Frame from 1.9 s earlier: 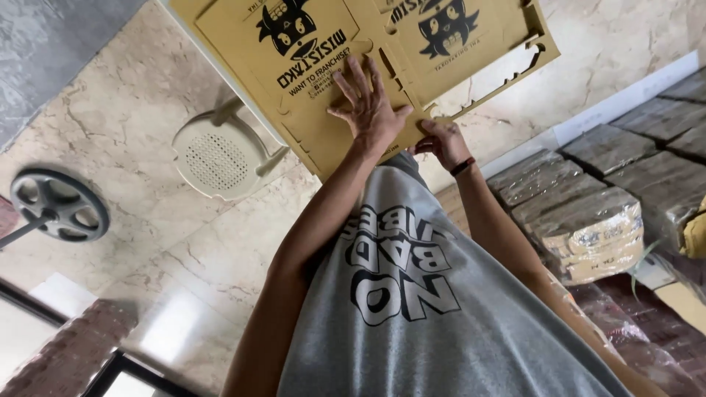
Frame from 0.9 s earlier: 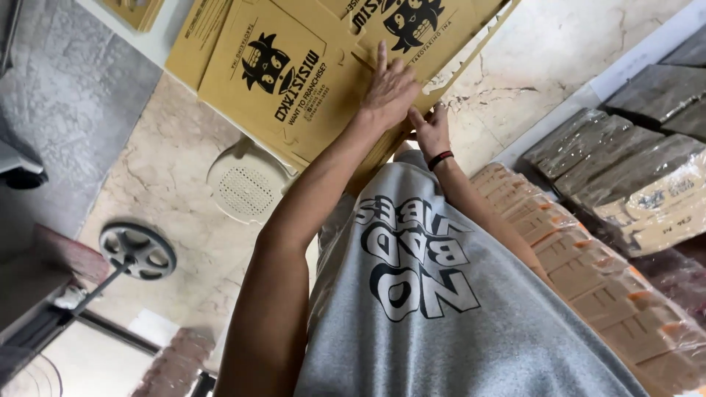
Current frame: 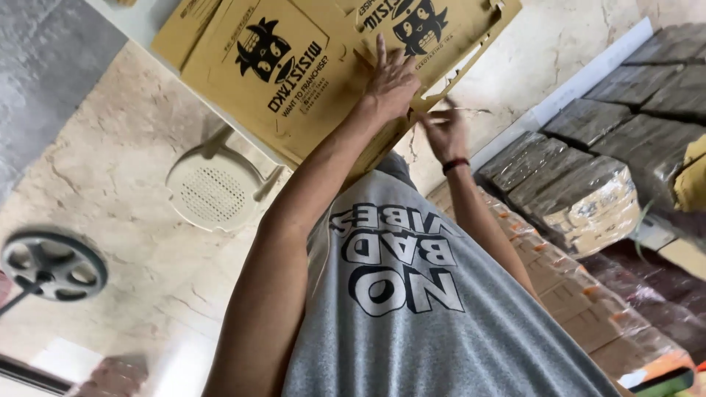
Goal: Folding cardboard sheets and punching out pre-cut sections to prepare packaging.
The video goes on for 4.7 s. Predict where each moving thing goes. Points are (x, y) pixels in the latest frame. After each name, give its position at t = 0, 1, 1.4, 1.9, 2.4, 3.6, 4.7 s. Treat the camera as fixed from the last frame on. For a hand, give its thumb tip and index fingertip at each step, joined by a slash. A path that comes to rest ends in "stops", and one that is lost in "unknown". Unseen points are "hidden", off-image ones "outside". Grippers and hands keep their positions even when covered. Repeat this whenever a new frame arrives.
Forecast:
cut-out cardboard border frame: (364, 53) (375, 48) (381, 52) (381, 59) (393, 81) (400, 100) (414, 125)
printed die-cut cardboard box blanks: (300, 86) (319, 88) (321, 81) (321, 87) (318, 95) (306, 88) (322, 103)
left hand: (398, 95)/(402, 94) (370, 120)/(367, 61) (364, 108)/(365, 61) (380, 130)/(373, 76) (347, 128)/(392, 111) (327, 140)/(381, 131) (355, 155)/(392, 126)
right hand: (417, 115)/(446, 97) (399, 93)/(417, 97) (408, 112)/(432, 114) (395, 99)/(425, 91) (386, 137)/(385, 153) (357, 160)/(361, 180) (369, 168)/(357, 183)

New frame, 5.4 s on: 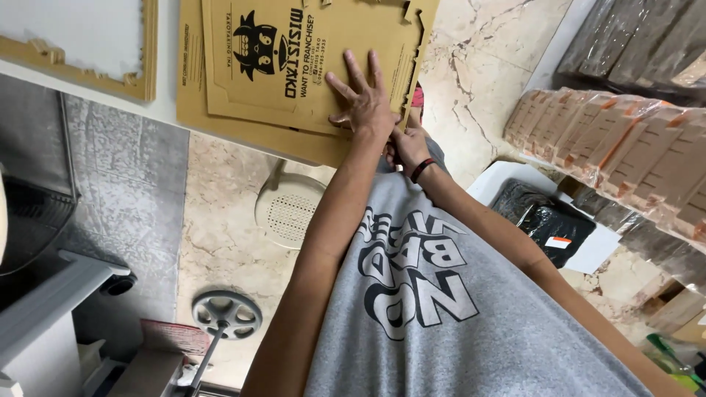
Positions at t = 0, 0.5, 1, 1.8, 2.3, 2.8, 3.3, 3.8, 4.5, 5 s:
cut-out cardboard border frame: (417, 22) outside outside outside outside outside outside outside outside outside
left hand: (388, 114)/(370, 51) (365, 104)/(370, 48) (427, 109)/(405, 115) (403, 111)/(395, 106) (393, 123)/(384, 132) (232, 104)/(247, 165) (80, 96)/(100, 141) (17, 132)/(44, 155) (106, 147)/(153, 168) outside
right hand: (387, 120)/(392, 145) (384, 142)/(399, 162) (382, 134)/(388, 156) outside outside outside outside outside outside outside

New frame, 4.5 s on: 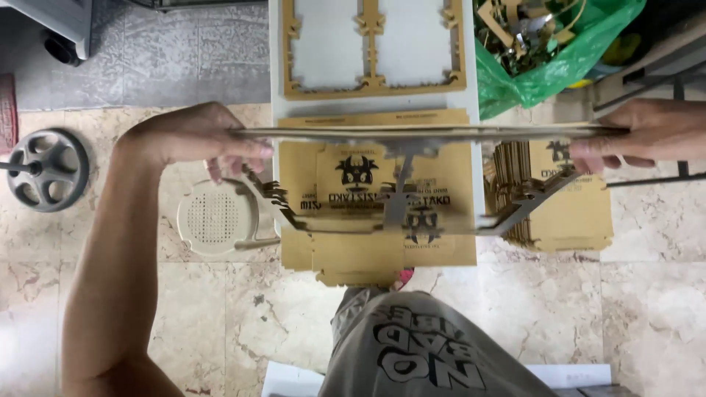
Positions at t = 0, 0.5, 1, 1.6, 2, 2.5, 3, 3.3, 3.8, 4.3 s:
cut-out cardboard border frame: (403, 176) outside (374, 40) (375, 35) (375, 40) (378, 43) (377, 38) (372, 20) (370, 18) (375, 25)
left hand: (267, 155)/(260, 173) outside (322, 98)/(312, 82) (313, 108)/(314, 86) (311, 106)/(310, 101) (314, 106)/(311, 102) (313, 108)/(311, 106) (314, 107)/(309, 105) (313, 108)/(312, 104) (314, 108)/(316, 96)
right hand: (578, 152)/(586, 179) outside (450, 97)/(448, 79) (464, 53)/(472, 49) (474, 65)/(475, 65) (481, 66)/(481, 65) (485, 55)/(482, 57) (465, 3)/(463, 5) (476, 12)/(478, 13) (439, 94)/(442, 81)

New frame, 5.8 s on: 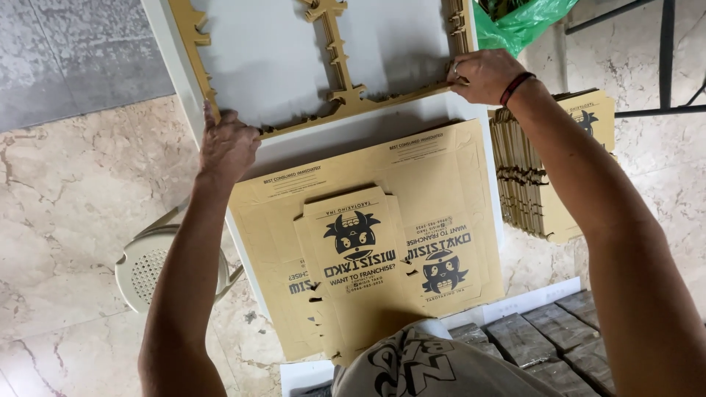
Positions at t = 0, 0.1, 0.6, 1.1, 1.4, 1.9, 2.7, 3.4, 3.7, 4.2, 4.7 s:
cut-out cardboard border frame: (334, 44) (333, 46) (336, 48) (332, 45) (329, 20) (322, 50) stops
printed die-cut cardboard box blanks: (359, 270) (359, 270) (359, 270) (359, 270) (359, 270) (359, 270) (410, 260) (582, 168) (573, 163) (558, 159) (579, 177)
large cardboard sheets with two logos: (411, 221) (411, 221) (411, 221) (411, 221) (411, 221) (411, 221) (411, 221) (411, 221) (411, 221) (411, 221) (379, 239)
left hand: (258, 144)/(255, 144) (259, 144)/(255, 144) (259, 148)/(255, 146) (258, 150)/(250, 131) (261, 145)/(253, 137) (295, 298)/(253, 284) (390, 321)/(369, 292) (571, 206)/(526, 184) (573, 128)/(544, 95) (560, 111)/(526, 83) (334, 299)/(290, 304)
right hand: (452, 85)/(456, 84) (454, 80)/(454, 79) (461, 77)/(466, 74) (447, 96)/(449, 79) (444, 92)/(449, 86) (445, 253)/(440, 242) (460, 267)/(466, 249) (626, 186)/(642, 172) (608, 201)/(622, 191) (586, 213)/(576, 204) (508, 280)/(506, 269)

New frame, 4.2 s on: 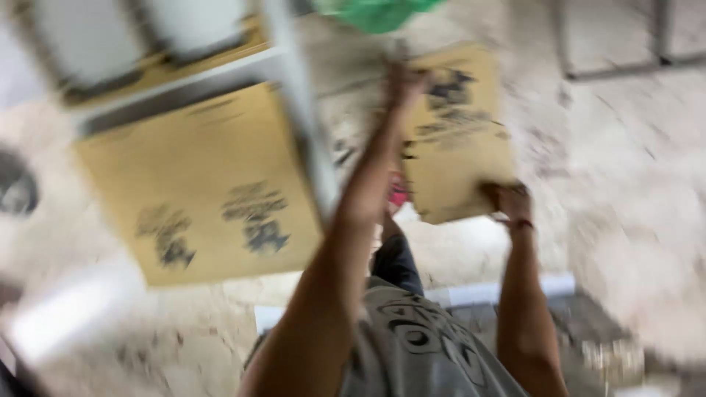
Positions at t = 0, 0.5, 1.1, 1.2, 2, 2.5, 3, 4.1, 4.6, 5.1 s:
printed die-cut cardboard box blanks: (455, 132) (440, 157) stops
large cardboard sheets with two logos: (199, 187) (241, 186) (237, 184) (232, 187) (219, 188) (227, 186) (223, 190) (254, 220) (238, 213) (242, 200)
left hand: (434, 75)/(400, 43) (172, 249)/(129, 247) (128, 275)/(124, 261) (124, 275)/(123, 262) (123, 275)/(124, 261) (114, 277)/(115, 263) (115, 275)/(110, 260) (92, 206)/(80, 178) (91, 191)/(102, 176) (86, 188)/(69, 171)
right hand: (489, 196)/(483, 185) (345, 254)/(350, 244) (314, 247)/(335, 247) (311, 252)/(330, 253) (294, 261)/(307, 262) (304, 255)/(327, 245) (277, 262)/(290, 260) (321, 283)/(329, 276) (284, 285)/(308, 276) (303, 281)/(313, 279)

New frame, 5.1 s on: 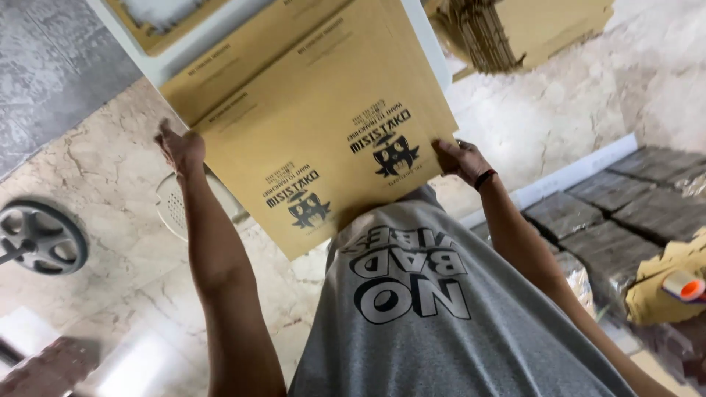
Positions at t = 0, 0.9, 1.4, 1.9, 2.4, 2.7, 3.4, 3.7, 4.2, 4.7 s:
large cardboard sheets with two logos: (322, 121) (326, 121) (320, 128) (323, 127) (318, 127) (305, 128) (313, 131) (312, 133) (316, 127) (315, 122)
left hand: (188, 134)/(167, 120) (395, 156)/(408, 112) (394, 162)/(407, 114) (394, 155)/(412, 112) (415, 127)/(384, 59) (410, 118)/(384, 56) (403, 78)/(359, 41) (393, 83)/(358, 40) (387, 98)/(363, 44) (391, 93)/(366, 46)
right hand: (436, 139)/(437, 145) (421, 171)/(431, 175) (422, 167)/(420, 166) (428, 165)/(432, 172) (428, 125)/(432, 151) (420, 107)/(419, 123) (414, 100)/(417, 113) (411, 101)/(416, 112) (418, 82)/(418, 102) (412, 52)/(404, 83)

